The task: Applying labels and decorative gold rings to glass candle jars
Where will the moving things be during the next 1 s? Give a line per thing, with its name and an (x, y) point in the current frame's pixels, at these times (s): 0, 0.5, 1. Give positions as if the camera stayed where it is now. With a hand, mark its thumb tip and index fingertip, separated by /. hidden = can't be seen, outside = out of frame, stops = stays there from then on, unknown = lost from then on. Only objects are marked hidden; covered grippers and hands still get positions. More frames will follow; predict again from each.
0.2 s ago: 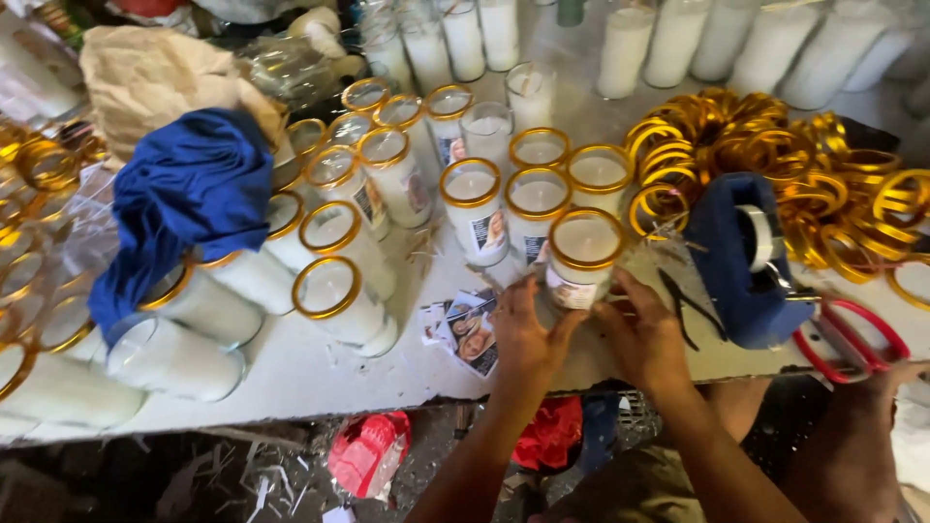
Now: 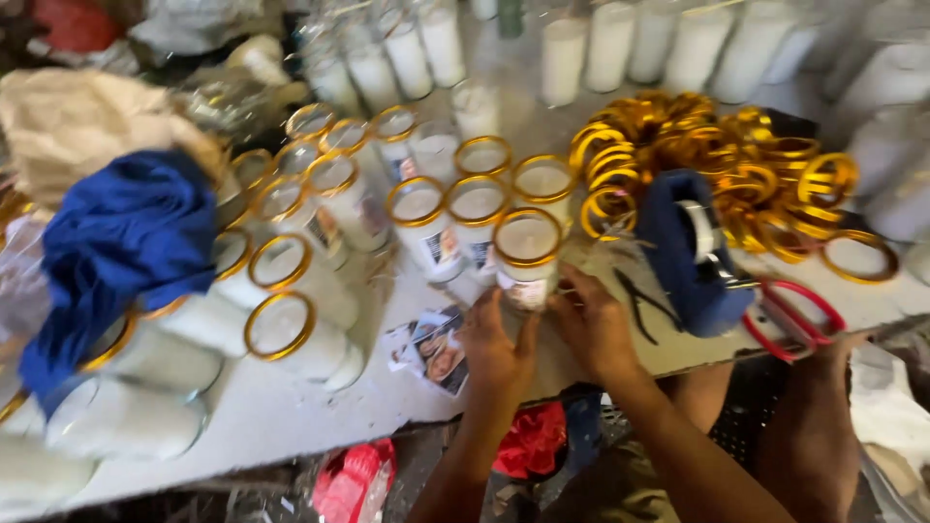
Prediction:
labeled white candle jar with gold ring: (526, 259) (515, 243) (515, 243)
left hand: (543, 315)/(501, 286) (562, 332)/(549, 305) (564, 335)/(549, 287)
right hand: (551, 296)/(563, 265) (690, 301)/(716, 264) outside

